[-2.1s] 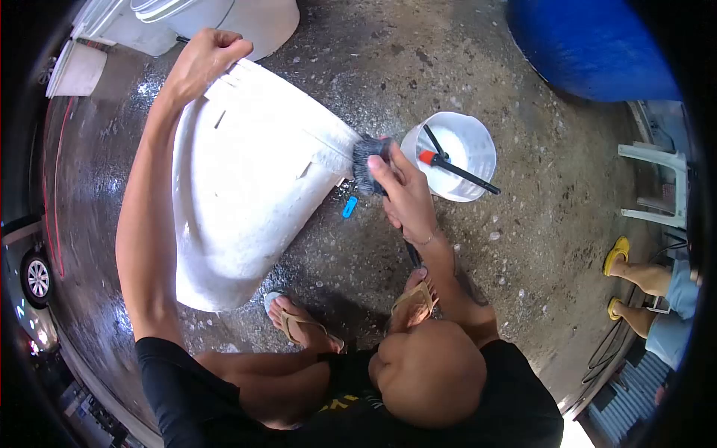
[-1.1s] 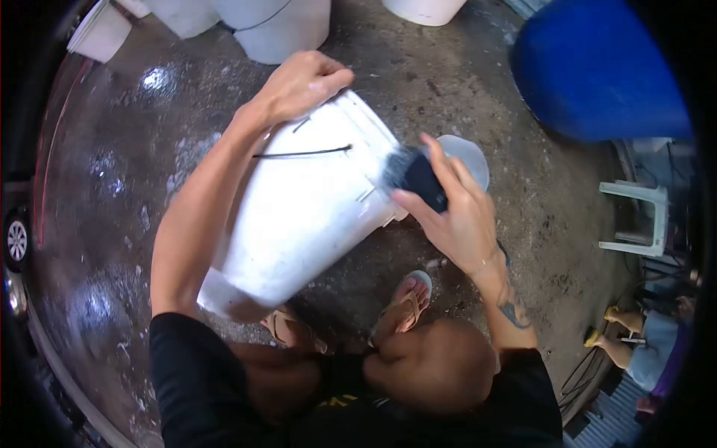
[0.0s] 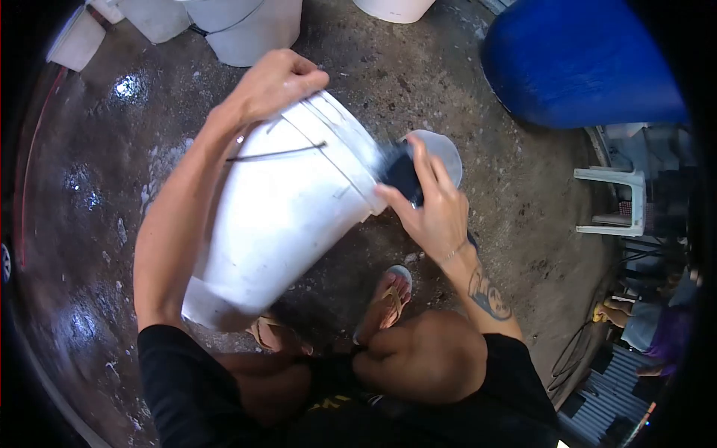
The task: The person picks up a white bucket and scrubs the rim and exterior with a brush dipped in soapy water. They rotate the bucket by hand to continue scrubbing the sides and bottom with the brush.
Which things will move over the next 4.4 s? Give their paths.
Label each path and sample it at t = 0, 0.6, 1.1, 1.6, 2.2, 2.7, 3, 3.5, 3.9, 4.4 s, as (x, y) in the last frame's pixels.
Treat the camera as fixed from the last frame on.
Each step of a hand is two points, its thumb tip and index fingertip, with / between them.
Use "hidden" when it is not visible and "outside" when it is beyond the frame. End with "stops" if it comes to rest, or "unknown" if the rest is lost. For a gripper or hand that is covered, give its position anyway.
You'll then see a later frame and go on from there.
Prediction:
white plastic bucket with wire handle: (281, 207) (276, 209) (274, 207) (281, 205) (280, 207) (281, 212) (271, 213) (265, 217) (265, 214) (288, 220)
black scrub brush with gray bristles: (401, 171) (355, 132) (367, 185) (391, 207) (405, 176) (396, 151) (388, 168) (392, 194) (391, 212) (365, 178)
left hand: (321, 85)/(310, 86) (328, 85)/(315, 83) (321, 80)/(307, 81) (322, 80)/(310, 79) (321, 56)/(301, 85) (332, 63)/(315, 87) (332, 53)/(322, 97) (355, 64)/(345, 98) (352, 58)/(341, 87) (339, 47)/(328, 84)
right hand: (378, 191)/(411, 135) (342, 164)/(372, 93) (356, 206)/(381, 140) (376, 224)/(402, 167) (386, 182)/(416, 127) (369, 156)/(404, 96) (370, 188)/(397, 120) (373, 211)/(395, 140) (377, 232)/(391, 163) (357, 211)/(384, 141)

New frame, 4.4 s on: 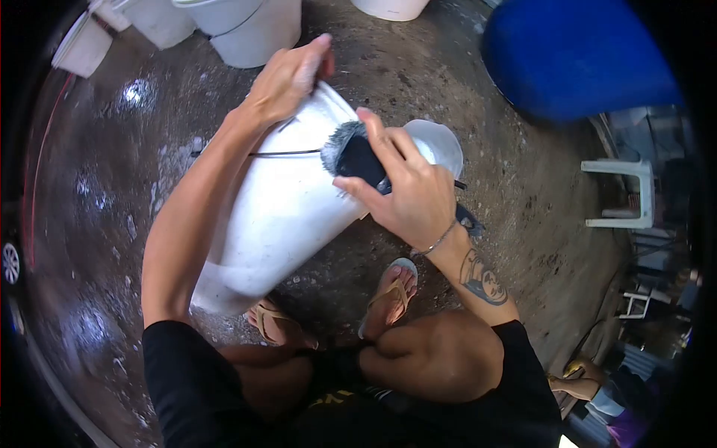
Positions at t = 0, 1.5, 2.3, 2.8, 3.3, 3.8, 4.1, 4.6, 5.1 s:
white plastic bucket with wire handle: (286, 202) (277, 174) (275, 171) (267, 174) stops
black scrub brush with gray bristles: (356, 157) (381, 100) (366, 74) (340, 64) (376, 103) (370, 103) (369, 112) (373, 107) (379, 109)
left hand: (327, 39)/(322, 75) (290, 42)/(277, 58) (286, 28)/(279, 57) (282, 30)/(274, 62) (274, 35)/(272, 61) (276, 28)/(273, 61) (273, 33)/(266, 62) (278, 29)/(271, 66) (276, 29)/(266, 69)
right hand: (351, 190)/(373, 121) (376, 115)/(381, 67) (346, 93)/(359, 45) (327, 93)/(339, 38) (358, 116)/(371, 69) (351, 124)/(358, 70) (352, 132)/(356, 77) (357, 123)/(363, 81) (366, 123)/(374, 85)

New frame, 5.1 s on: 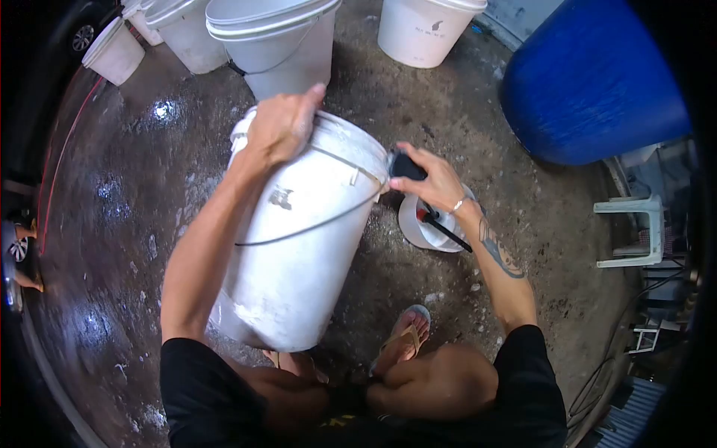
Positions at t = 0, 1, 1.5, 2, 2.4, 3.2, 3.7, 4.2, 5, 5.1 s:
white plastic bucket with wire handle: (297, 228) (297, 243) (312, 244) (302, 243) (303, 245) (293, 246) (291, 244) (297, 246) stops
black scrub brush with gray bristles: (404, 167) (402, 154) (374, 125) (369, 131) (375, 129) (373, 151) (405, 197) (395, 186) (448, 222) (429, 227)
left hand: (313, 85)/(300, 121) (310, 90)/(305, 128) (353, 98)/(335, 132) (312, 87)/(306, 126) (312, 92)/(306, 125) (320, 92)/(312, 138) (311, 90)/(307, 132) (320, 91)/(314, 127) (270, 100)/(270, 118) (267, 98)/(266, 120)
right hand: (392, 181)/(401, 142) (379, 171)/(395, 124) (363, 151)/(377, 96) (359, 158)/(373, 104) (365, 152)/(375, 108) (360, 179)/(373, 119) (390, 213)/(398, 159) (376, 207)/(388, 148) (445, 240)/(451, 202) (435, 242)/(434, 209)

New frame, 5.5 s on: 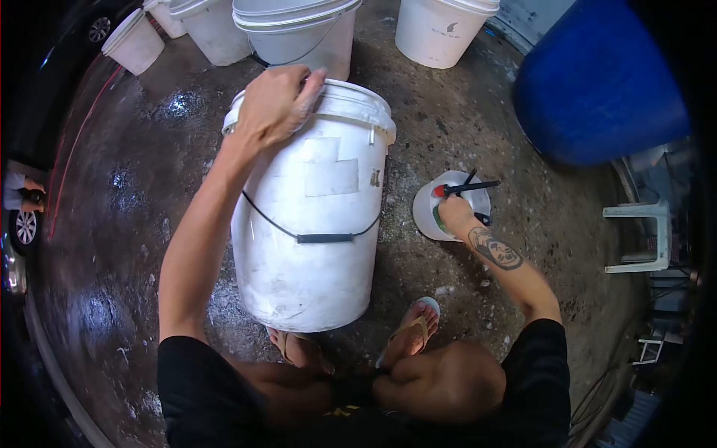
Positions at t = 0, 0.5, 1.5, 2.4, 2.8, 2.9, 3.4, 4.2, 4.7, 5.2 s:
white plastic bucket with wire handle: (309, 204) (342, 199) (347, 193) (335, 197) (336, 197) (335, 197) (338, 196) (330, 197) (326, 195) (332, 199)
black scrub brush with gray bristles: (447, 208) (473, 165) (441, 120) (438, 135) (436, 147) (436, 146) (433, 132) (396, 114) (415, 123) (439, 131)
left hand: (322, 71)/(302, 86) (373, 76)/(361, 86) (369, 51)/(363, 82) (362, 51)/(362, 86) (346, 46)/(351, 81) (349, 48)/(351, 82) (357, 49)/(358, 85) (330, 41)/(346, 81) (321, 41)/(339, 82) (323, 57)/(319, 85)
right hand: (447, 219)/(446, 214) (468, 182)/(470, 141) (425, 129)/(435, 81) (426, 150)/(427, 98) (421, 162)/(429, 110) (422, 160)/(430, 111) (419, 150)/(428, 98) (388, 138)/(397, 79) (405, 132)/(412, 87) (430, 143)/(435, 99)

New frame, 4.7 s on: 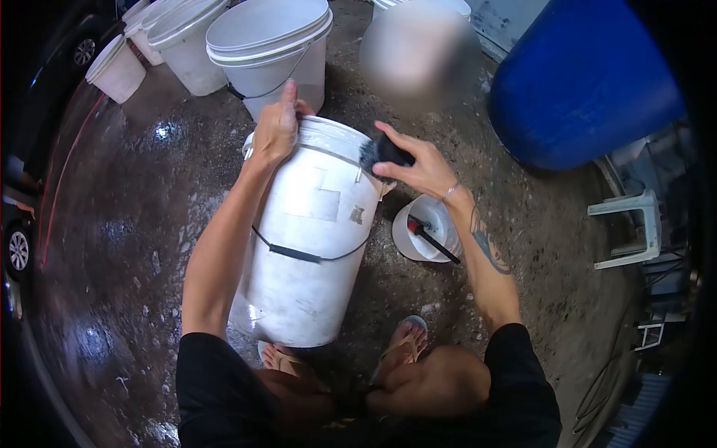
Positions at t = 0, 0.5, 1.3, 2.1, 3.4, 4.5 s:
white plastic bucket with wire handle: (305, 231) (312, 232) (331, 241) (326, 244) (323, 244) (321, 249)
black scrub brush with gray bristles: (385, 155) (410, 160) (395, 129) (423, 161) (431, 176) (364, 147)
left hand: (289, 80)/(311, 116) (293, 94)/(293, 120) (344, 99)/(336, 130) (326, 98)/(323, 137) (306, 102)/(311, 133) (324, 99)/(322, 141)
right hand: (376, 166)/(381, 118) (401, 174)/(406, 127) (384, 150)/(388, 105) (409, 173)/(410, 129) (419, 190)/(422, 155) (356, 175)/(367, 121)

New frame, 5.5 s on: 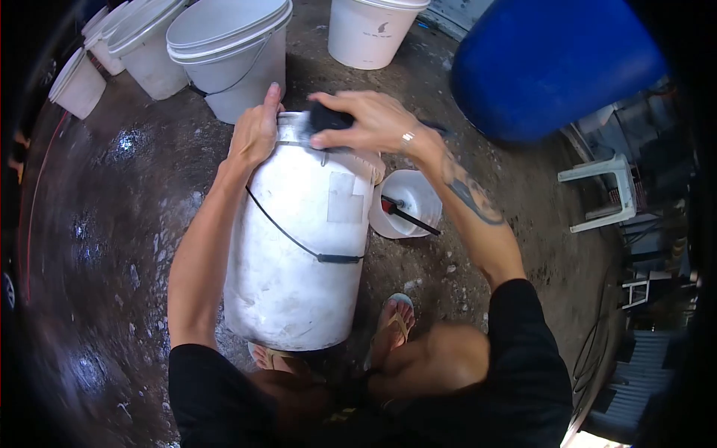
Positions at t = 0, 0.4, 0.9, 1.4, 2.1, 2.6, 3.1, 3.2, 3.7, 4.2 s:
white plastic bucket with wire handle: (299, 232) (297, 229) (300, 238) (291, 234) (273, 236) (272, 234) (275, 231) (266, 232) (258, 228) (258, 229)
black scrub brush with gray bristles: (326, 122) (393, 152) (305, 107) (350, 120) (396, 175) (418, 205) (319, 140) (345, 160) (355, 161) (338, 151)
left hand: (270, 84)/(278, 120) (259, 85)/(270, 123) (269, 80)/(291, 114) (249, 101)/(246, 137) (289, 121)/(267, 130) (286, 117)/(268, 127) (302, 112)/(282, 136) (290, 111)/(271, 133) (271, 108)/(255, 126) (268, 109)/(251, 128)
right hand: (315, 146)/(321, 99) (378, 157)/(386, 125) (297, 131)/(304, 81) (336, 133)/(346, 95) (404, 209)/(407, 200) (422, 213)/(420, 189) (319, 159)/(322, 109) (338, 174)/(339, 125) (342, 176)/(347, 127) (324, 168)/(331, 117)

